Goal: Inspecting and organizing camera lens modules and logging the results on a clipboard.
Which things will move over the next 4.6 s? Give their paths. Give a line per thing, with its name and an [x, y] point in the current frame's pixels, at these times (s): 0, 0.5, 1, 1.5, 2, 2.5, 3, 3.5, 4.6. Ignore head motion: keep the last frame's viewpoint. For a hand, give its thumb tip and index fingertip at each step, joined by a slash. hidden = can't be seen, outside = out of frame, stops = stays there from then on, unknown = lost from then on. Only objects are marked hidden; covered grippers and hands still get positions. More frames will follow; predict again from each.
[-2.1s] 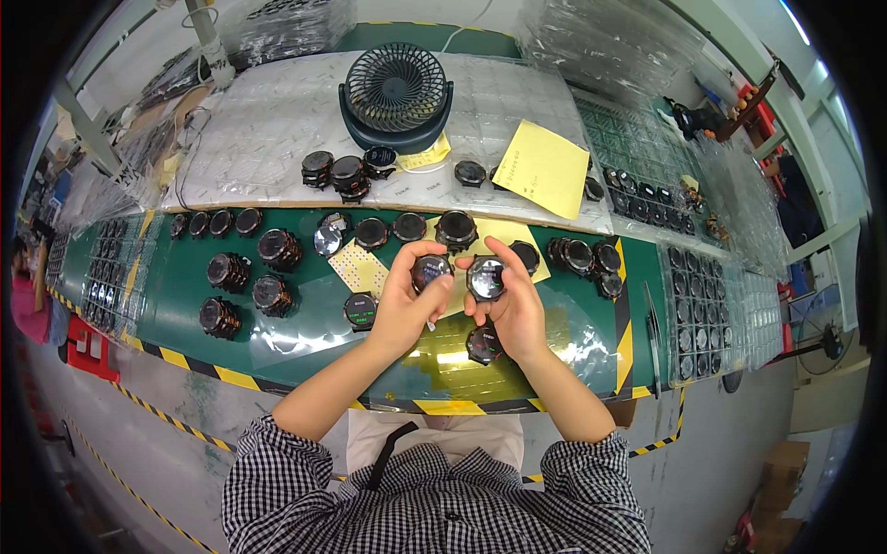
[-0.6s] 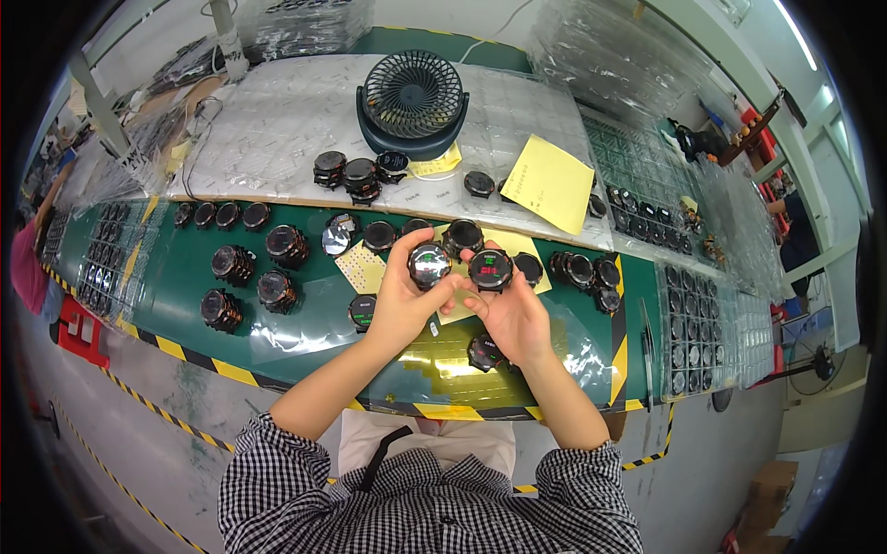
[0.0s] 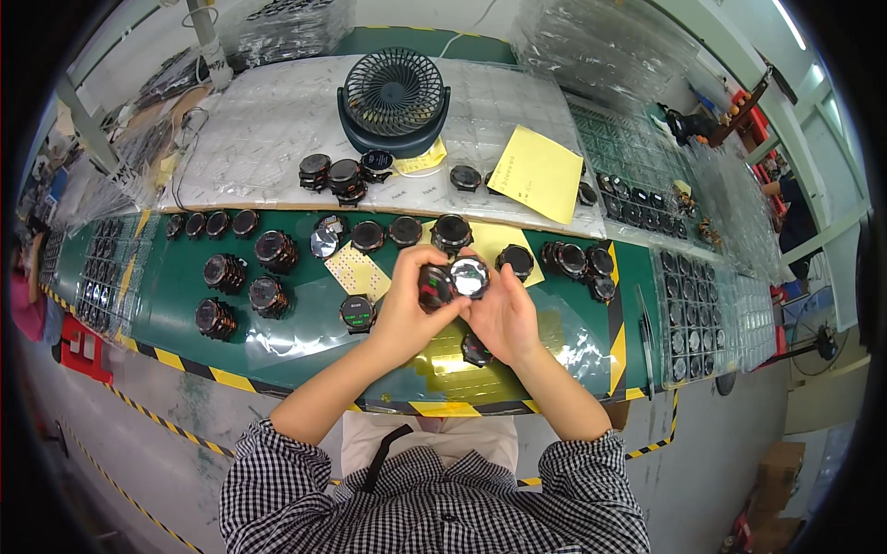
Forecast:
round black smartwatch body: [434, 287] [437, 299] [442, 301] [437, 283] [457, 310] [456, 312] [447, 302] [419, 284] [421, 284]
round black smartwatch body: [468, 277] [470, 290] [474, 298] [458, 271] [474, 280] [475, 286] stops
left hand: [462, 300]/[438, 261] [467, 318]/[450, 274] [470, 328]/[457, 283] [455, 302]/[441, 259] [471, 324]/[464, 287] [475, 325]/[465, 286] [471, 319]/[455, 276] [446, 286]/[427, 267] [441, 285]/[430, 267]
right hand: [506, 261]/[463, 250] [489, 275]/[484, 258] [491, 280]/[485, 261] [462, 330]/[445, 317] [480, 302]/[479, 290] [481, 307]/[483, 281] [505, 268]/[463, 262] stops

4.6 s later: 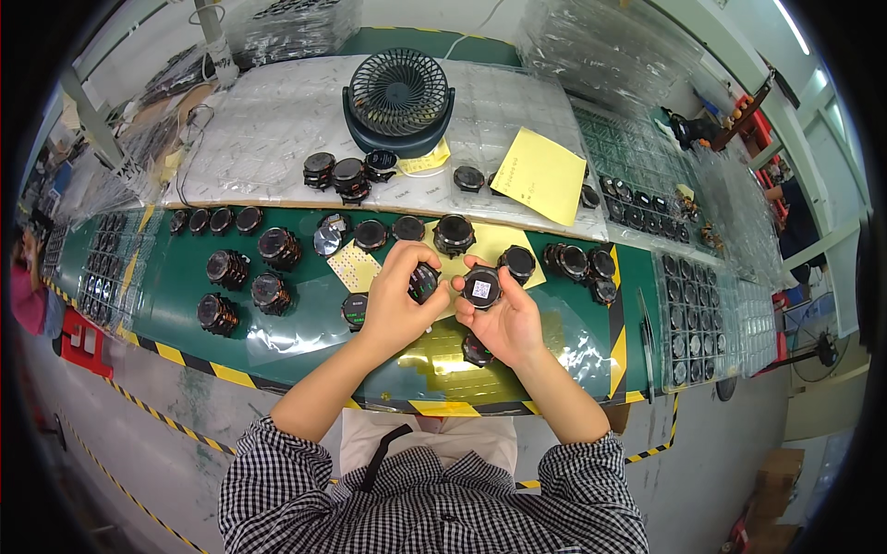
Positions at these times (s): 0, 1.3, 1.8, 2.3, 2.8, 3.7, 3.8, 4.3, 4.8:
round black smartwatch body: [423, 283] [425, 284] [425, 284] [424, 276] [422, 269] [410, 268] [413, 265] [424, 271] [450, 284]

